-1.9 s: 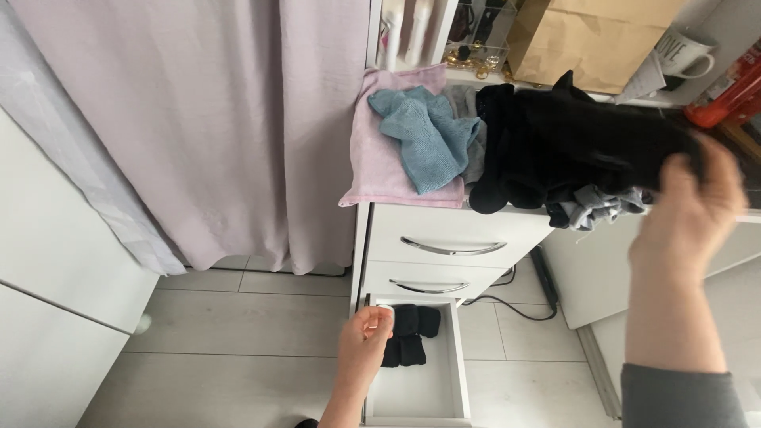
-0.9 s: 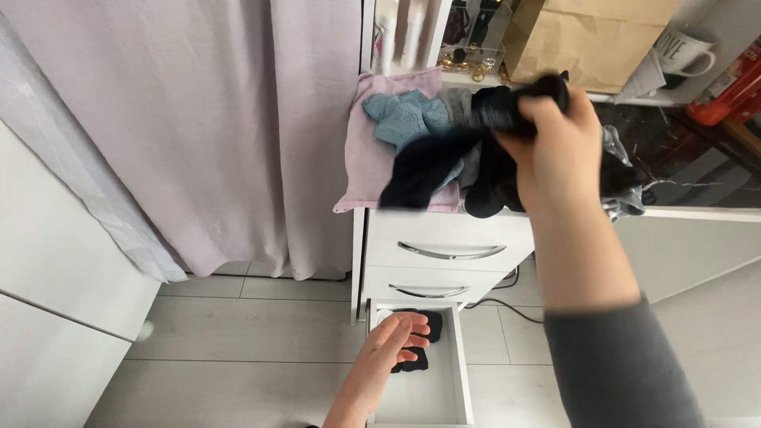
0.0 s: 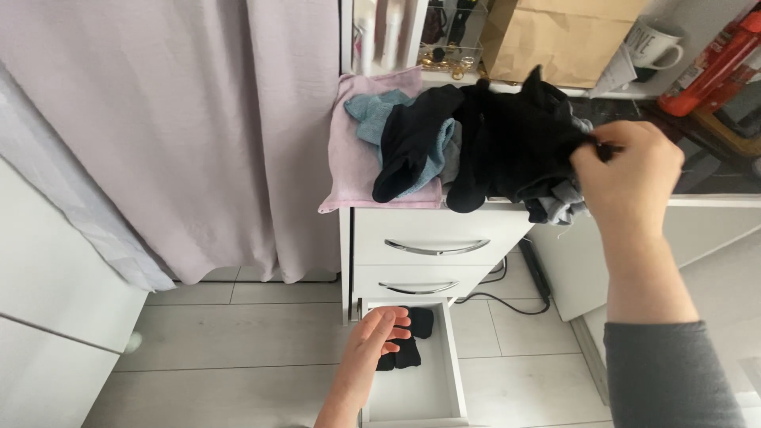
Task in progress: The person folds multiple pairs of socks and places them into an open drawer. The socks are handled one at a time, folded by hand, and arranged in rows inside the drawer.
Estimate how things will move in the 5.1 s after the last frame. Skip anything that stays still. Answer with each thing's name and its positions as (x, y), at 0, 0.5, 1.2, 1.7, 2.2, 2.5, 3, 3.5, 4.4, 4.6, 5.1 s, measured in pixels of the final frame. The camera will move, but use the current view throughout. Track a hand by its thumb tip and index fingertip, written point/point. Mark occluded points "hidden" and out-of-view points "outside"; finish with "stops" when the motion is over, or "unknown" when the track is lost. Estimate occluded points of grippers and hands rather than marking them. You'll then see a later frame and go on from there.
pair of black socks with logo: (541, 131) (611, 89) (414, 349) (418, 337) (414, 340) (417, 346) (378, 334) (380, 330) (399, 330) (397, 334) (407, 353)
left hand: (389, 312)/(408, 316) (400, 311)/(420, 316) (429, 347)/(428, 337) (401, 314)/(414, 323) (390, 309)/(393, 337) (397, 316)/(413, 320) (339, 300)/(348, 295) (351, 302)/(365, 297) (337, 302)/(349, 297) (336, 304)/(345, 299) (407, 332)/(398, 352)
right hand: (588, 149)/(588, 137) (662, 87)/(674, 57) (475, 321)/(435, 327) (466, 336)/(464, 328) (454, 327)/(446, 325) (432, 330)/(417, 323) (424, 367)/(411, 365) (387, 367)/(392, 361) (467, 319)/(465, 315) (468, 325)/(460, 319) (411, 337)/(413, 328)

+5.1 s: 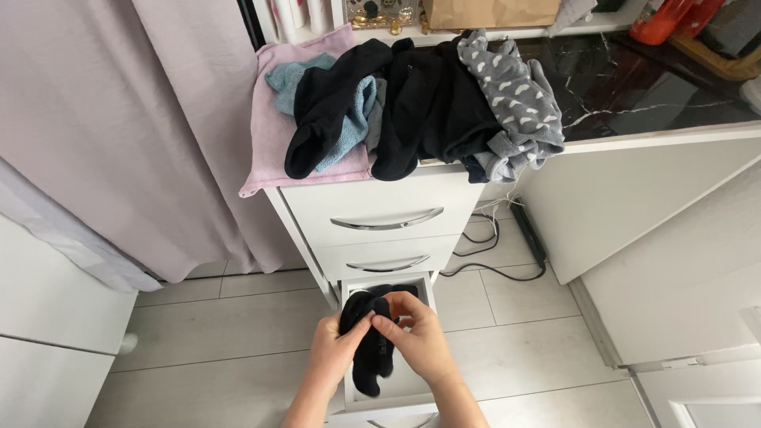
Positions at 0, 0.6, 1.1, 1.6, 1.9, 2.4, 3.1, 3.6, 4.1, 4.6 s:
pair of black socks with logo: (370, 335) (379, 358) (369, 345) (369, 358) (381, 346) (372, 353) (371, 349) (379, 358) (412, 336) (380, 326)
left hand: (372, 314)/(364, 335) (366, 343)/(374, 332) (361, 342)/(366, 335) (366, 330)/(365, 325) (378, 332)/(371, 332) (373, 328)/(369, 329) (380, 340)/(374, 335) (387, 368)/(385, 355) (355, 377)/(377, 364) (315, 337)/(319, 315)
right hand: (375, 318)/(377, 309) (380, 335)/(375, 330) (375, 341)/(365, 324) (370, 318)/(377, 326) (368, 318)/(383, 327) (363, 323)/(385, 329) (368, 321)/(378, 314) (397, 300)/(403, 293) (459, 283)/(466, 282) (454, 285)/(439, 282)

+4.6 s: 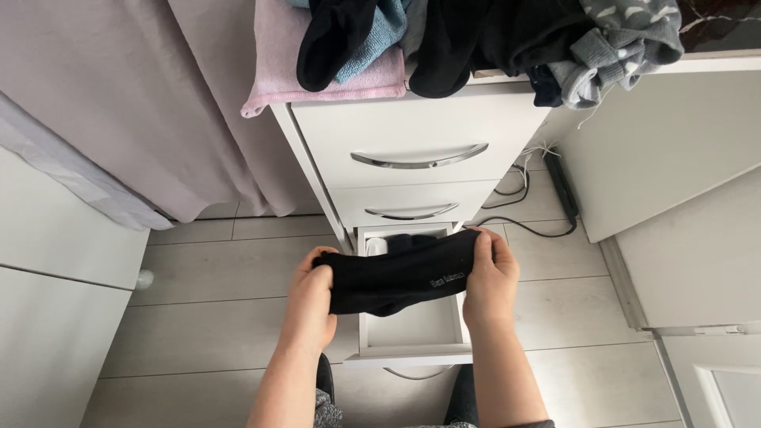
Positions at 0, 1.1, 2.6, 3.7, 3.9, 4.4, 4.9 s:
pair of black socks with logo: (401, 277) (394, 274) (383, 271) (373, 276) (376, 284) (383, 292) (372, 313)
left hand: (330, 285)/(335, 262) (351, 264)/(337, 267) (371, 280)/(380, 262) (359, 272)/(367, 267) (357, 262)/(357, 270) (373, 263)/(373, 276) (379, 264)/(368, 283)
right hand: (485, 236)/(468, 232) (459, 249)/(467, 238) (379, 290)/(382, 254) (410, 291)/(383, 270) (407, 292)/(385, 276) (405, 305)/(394, 282) (410, 302)/(405, 300)

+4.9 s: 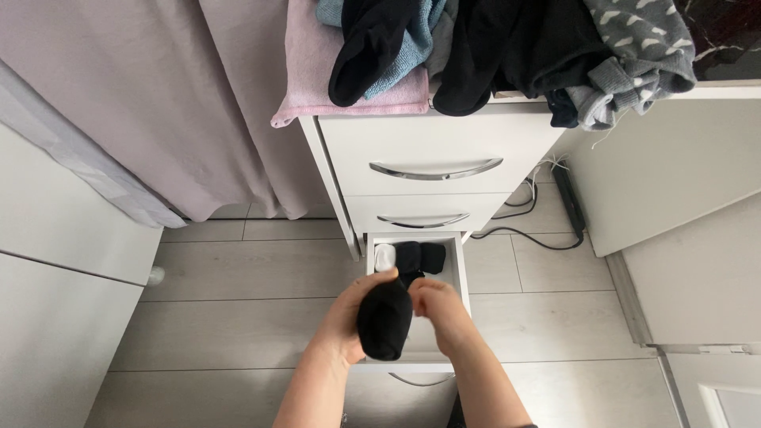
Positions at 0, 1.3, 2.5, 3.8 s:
pair of black socks with logo: (385, 319) (444, 285) (435, 288) hidden
gray socks with white pattern: (644, 33) (644, 33) (644, 33) (417, 299)
left hand: (395, 271)/(383, 289) (376, 267)/(390, 262) (381, 266)/(391, 267) (393, 265)/(413, 257)
right hand: (422, 309)/(417, 307) (447, 290)/(458, 276) (540, 209)/(538, 207) (441, 283)/(434, 277)

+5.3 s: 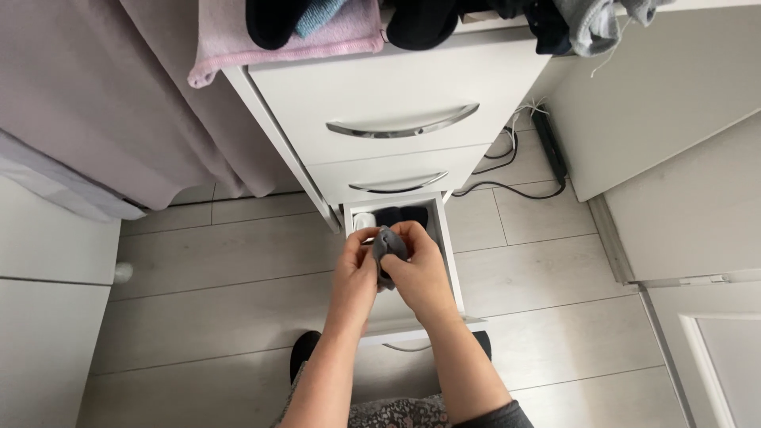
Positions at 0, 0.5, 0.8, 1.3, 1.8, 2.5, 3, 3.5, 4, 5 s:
gray socks with white pattern: (389, 252) (399, 257) (394, 238) (399, 246) (387, 232) (393, 257) (384, 268) (380, 272) (386, 265) (373, 293)
left hand: (376, 249)/(386, 235) (393, 249)/(388, 248) (382, 242)/(385, 236) (400, 238)/(398, 252) (371, 243)/(364, 233) (384, 237)/(380, 237) (375, 242)/(378, 254) (374, 246)/(365, 254) (379, 242)/(357, 258) (374, 233)/(376, 252)
right hand: (394, 262)/(386, 244) (409, 272)/(399, 246) (426, 250)/(424, 244) (405, 243)/(405, 239) (414, 263)/(408, 241) (411, 267)/(404, 262) (397, 259)/(395, 254) (398, 276)/(403, 265) (415, 269)/(427, 265) (402, 274)/(404, 275)

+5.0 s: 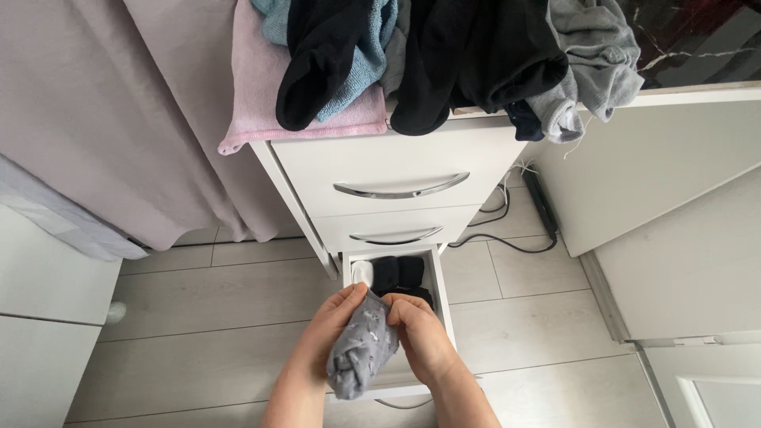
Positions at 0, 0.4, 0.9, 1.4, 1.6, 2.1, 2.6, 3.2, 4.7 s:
gray socks with white pattern: (363, 344) (350, 326) (372, 314) (370, 316) (375, 301) (380, 339) (373, 350) (361, 347) (361, 347)
plain gray socks: (601, 56) (601, 56) (601, 56) (601, 56) (601, 56) (601, 56) (601, 56) (601, 56) (758, 18)
left hand: (366, 283)/(367, 302) (352, 277)/(355, 290) (337, 274)/(346, 287) (352, 275)/(354, 293) (340, 273)/(345, 281) (327, 272)/(334, 276) (316, 275)/(326, 278) (320, 276)/(328, 280) (338, 269)/(346, 273)
right hand: (391, 324)/(393, 325) (373, 297)/(373, 310) (388, 283)/(381, 295) (361, 318)/(364, 300) (384, 289)/(383, 299) (387, 340)/(396, 334) (393, 358)/(397, 356) (362, 308)/(369, 306) outside

